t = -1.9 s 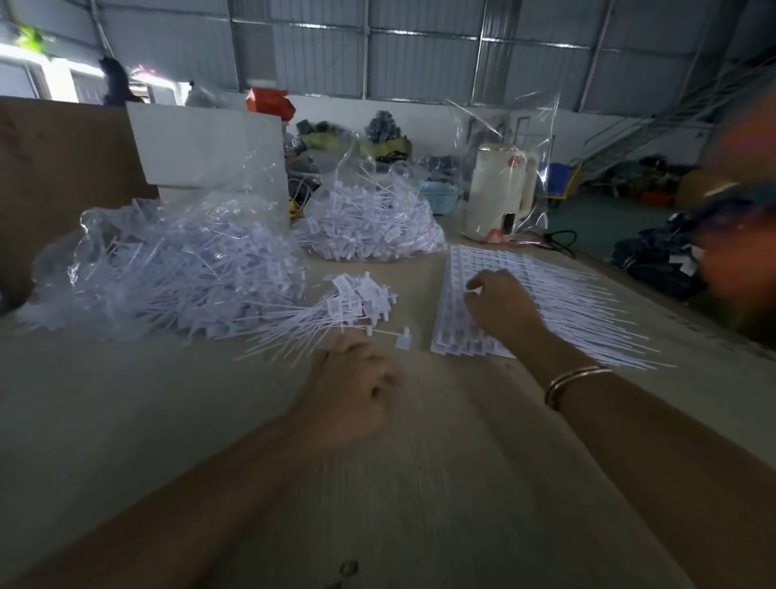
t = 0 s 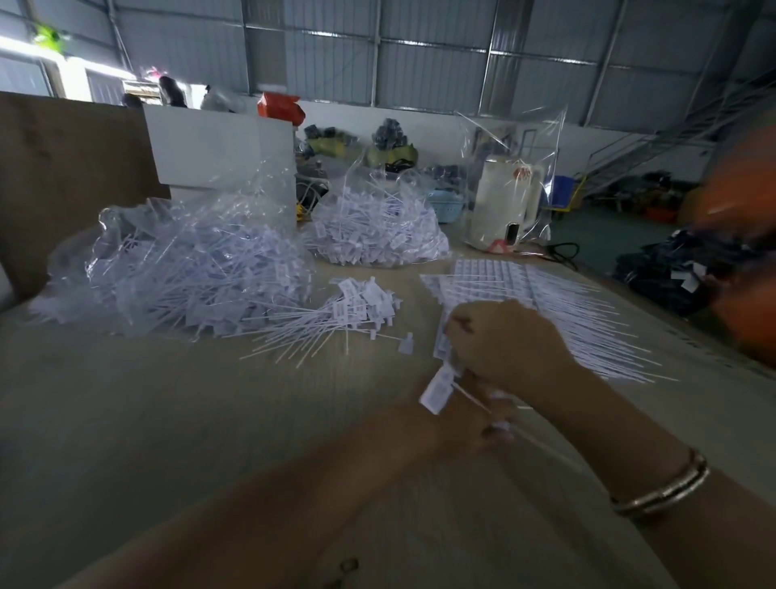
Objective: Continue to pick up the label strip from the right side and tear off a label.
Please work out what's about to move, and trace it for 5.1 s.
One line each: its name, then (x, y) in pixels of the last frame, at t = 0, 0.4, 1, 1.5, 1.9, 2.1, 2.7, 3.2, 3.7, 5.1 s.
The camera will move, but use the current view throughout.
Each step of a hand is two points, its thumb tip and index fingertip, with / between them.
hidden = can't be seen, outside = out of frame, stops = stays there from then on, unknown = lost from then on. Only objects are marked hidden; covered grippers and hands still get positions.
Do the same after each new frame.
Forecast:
white plastic label strip: (443, 383) (428, 382) (392, 344) (386, 366) (383, 399) (377, 389) (362, 382) (368, 390) (380, 380) (420, 361)
right hand: (450, 315)/(455, 337) (429, 344)/(435, 349) (422, 306)/(424, 323) (368, 363)/(377, 352) (364, 409)/(381, 387) (367, 389)/(392, 393) (361, 373)/(365, 385) (346, 395)/(371, 376) (371, 379)/(374, 369) (404, 363)/(398, 349)

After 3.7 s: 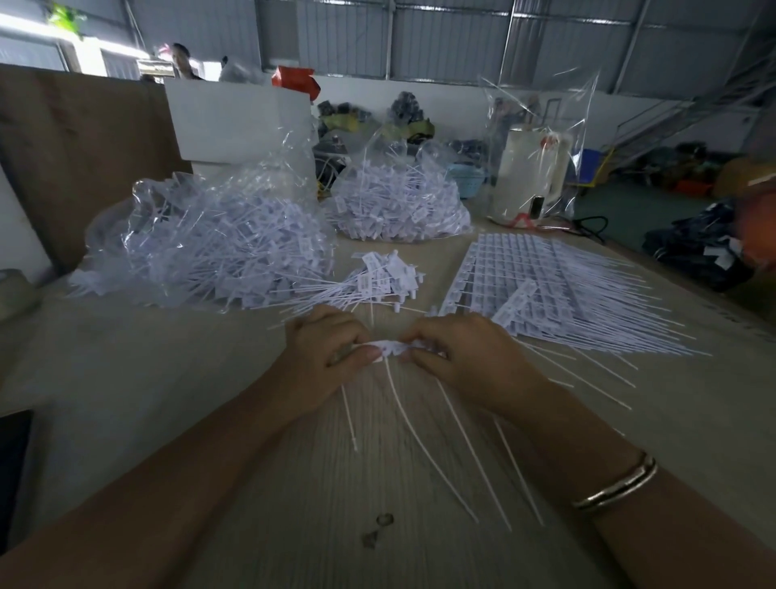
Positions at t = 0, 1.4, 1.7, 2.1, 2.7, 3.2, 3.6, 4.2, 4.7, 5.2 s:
white plastic label strip: (406, 349) (446, 331) (417, 340) (420, 338) (421, 340) (444, 323) (419, 345) (420, 342) (451, 323) (474, 309)
bunch of white plastic labels: hidden (348, 358) (358, 389) stops
left hand: (383, 347)/(368, 353) (341, 321)/(333, 336) (395, 327)/(385, 354) (390, 339)/(374, 349) (396, 337)/(383, 353) (348, 322)/(342, 330) (403, 335)/(390, 351) (396, 344)/(385, 351) (344, 310)/(339, 324) (403, 363)/(417, 344)
right hand: (397, 348)/(400, 338) (430, 333)/(423, 319) (388, 346)/(396, 318) (412, 332)/(412, 328) (396, 352)/(399, 323) (448, 323)/(446, 320) (391, 348)/(400, 326) (420, 345)/(414, 328) (448, 322)/(442, 310) (462, 303)/(466, 296)

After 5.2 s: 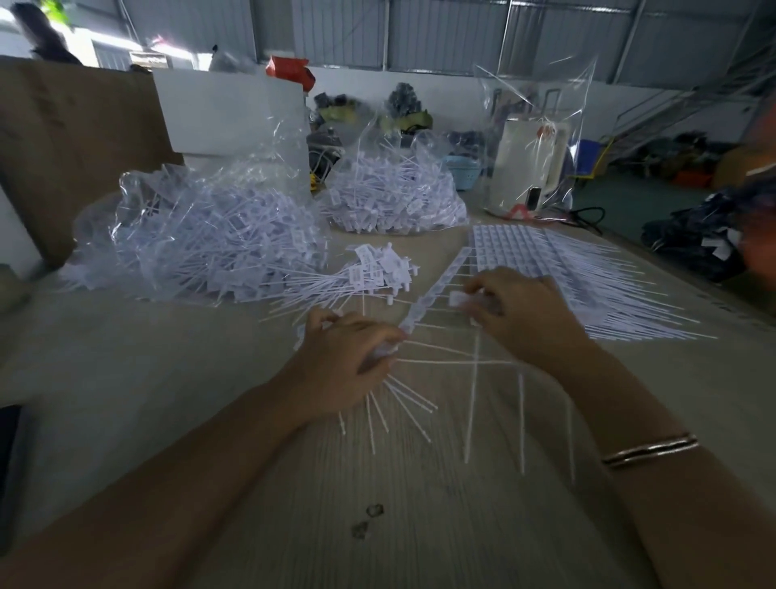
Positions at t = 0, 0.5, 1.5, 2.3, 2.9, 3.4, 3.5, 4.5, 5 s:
white plastic label strip: (468, 300) (421, 335) (410, 335) (445, 320) (410, 333) (462, 308) (450, 298) hidden hidden
white plastic label strip: (427, 300) (427, 300) (427, 300) (427, 300) (427, 300) (427, 300) (427, 300) (382, 285) (392, 255)
left hand: (397, 355)/(411, 335) (407, 328)/(400, 351) (359, 304)/(358, 322) (324, 302)/(320, 316) (391, 332)/(385, 344) (344, 302)/(344, 319) (323, 289)/(315, 314) (332, 313)/(333, 342) (328, 271)/(360, 296)
right hand: (456, 294)/(461, 287) (391, 344)/(399, 327) (389, 343)/(393, 323) (430, 323)/(432, 315) (412, 341)/(403, 327) (450, 305)/(446, 311) (437, 304)/(436, 294) (404, 272)/(387, 266) (427, 242)/(398, 220)

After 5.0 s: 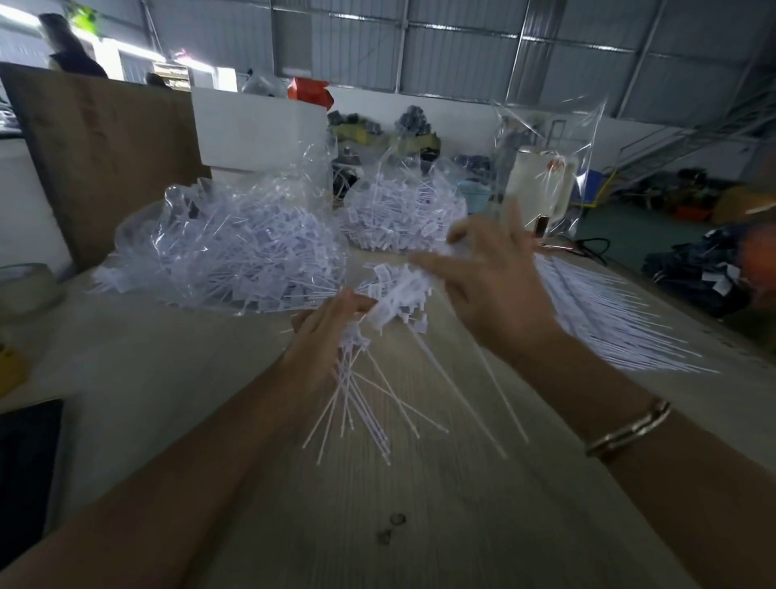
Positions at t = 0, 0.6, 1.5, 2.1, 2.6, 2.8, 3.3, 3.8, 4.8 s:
white plastic label strip: (418, 279) (438, 347) (480, 329) (471, 340) (508, 334) (496, 335) (486, 335) (496, 330) (457, 282)
left hand: (352, 289)/(381, 314) (410, 350)/(389, 365) (374, 318)/(374, 327) (401, 351)/(379, 354) (349, 323)/(344, 336) (356, 329)/(346, 325) (401, 352)/(392, 362) (346, 320)/(334, 315) (411, 286)/(403, 315)
right hand: (447, 268)/(421, 245) (427, 343)/(429, 338) (406, 365)/(402, 341) (415, 349)/(409, 336) (440, 318)/(433, 317) (398, 356)/(401, 328) (423, 355)/(420, 340) (417, 350)/(415, 330) (459, 283)/(432, 257)

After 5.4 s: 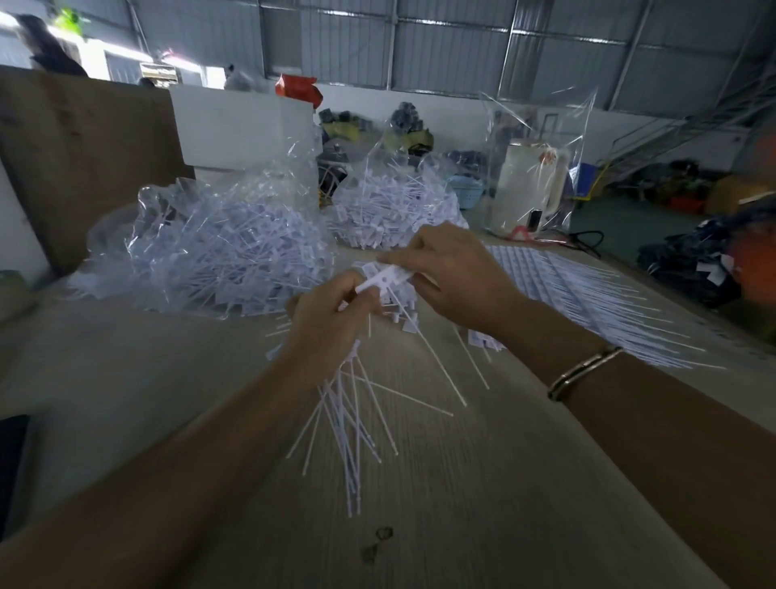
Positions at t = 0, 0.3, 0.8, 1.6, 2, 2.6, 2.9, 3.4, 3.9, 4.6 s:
white plastic label strip: (406, 272) (506, 233) (457, 366) (449, 367) (472, 359) (426, 361) (446, 354) (413, 361) (428, 353) (432, 352)
left hand: (374, 283)/(374, 307) (347, 267)/(365, 290) (384, 346)/(365, 365) (384, 346)/(373, 359) (330, 317)/(328, 318) (382, 346)/(374, 358) (330, 322)/(328, 321) (379, 348)/(370, 358) (339, 324)/(328, 309) (378, 340)/(369, 343)
right hand: (412, 268)/(386, 252) (399, 265)/(382, 237) (402, 362)/(404, 356) (404, 375)/(404, 352) (426, 353)/(425, 345) (405, 364)/(403, 356) (422, 357)/(422, 345) (407, 365)/(406, 352) (406, 357)/(407, 340) (424, 346)/(413, 350)

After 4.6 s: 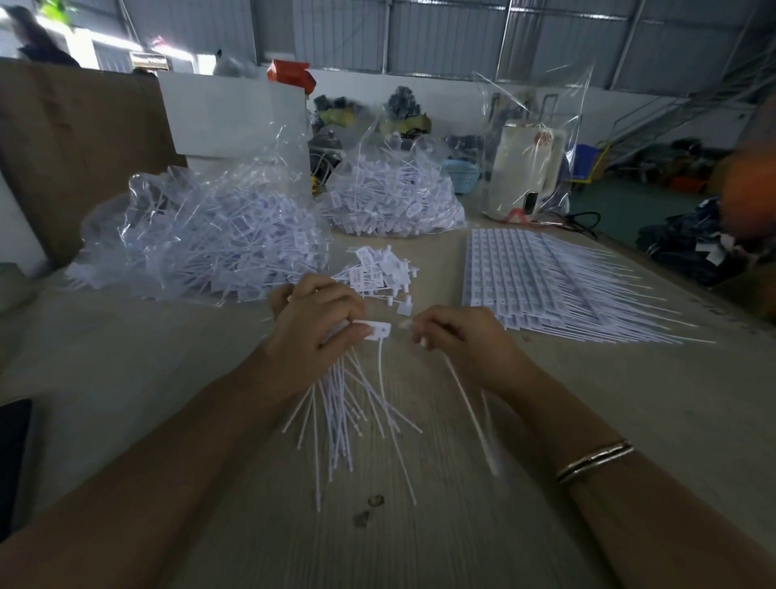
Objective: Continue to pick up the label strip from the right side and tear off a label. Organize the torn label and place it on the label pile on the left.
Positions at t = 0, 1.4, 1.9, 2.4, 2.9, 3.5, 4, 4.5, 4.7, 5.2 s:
white plastic label strip: (424, 330) (381, 299) hidden hidden hidden hidden hidden hidden hidden hidden
bunch of white plastic labels: (335, 384) (335, 384) (327, 342) (319, 334) (334, 332) (380, 210) (383, 261) stops
left hand: (370, 319)/(362, 323) (315, 286)/(289, 277) (391, 354)/(344, 364) (327, 373)/(310, 367) (317, 363)/(296, 347) (352, 236)/(333, 239) (361, 268)/(345, 261) (406, 320)/(412, 293) (444, 337)/(451, 315) (471, 326)/(472, 287)
right hand: (416, 325)/(406, 329) (371, 300)/(363, 280) (383, 343)/(365, 332) (451, 315)/(434, 309) (445, 318)/(429, 311) (450, 310)/(433, 299) (438, 305)/(421, 295) (439, 316)/(421, 313) (476, 296)/(458, 290) (542, 285)/(537, 288)

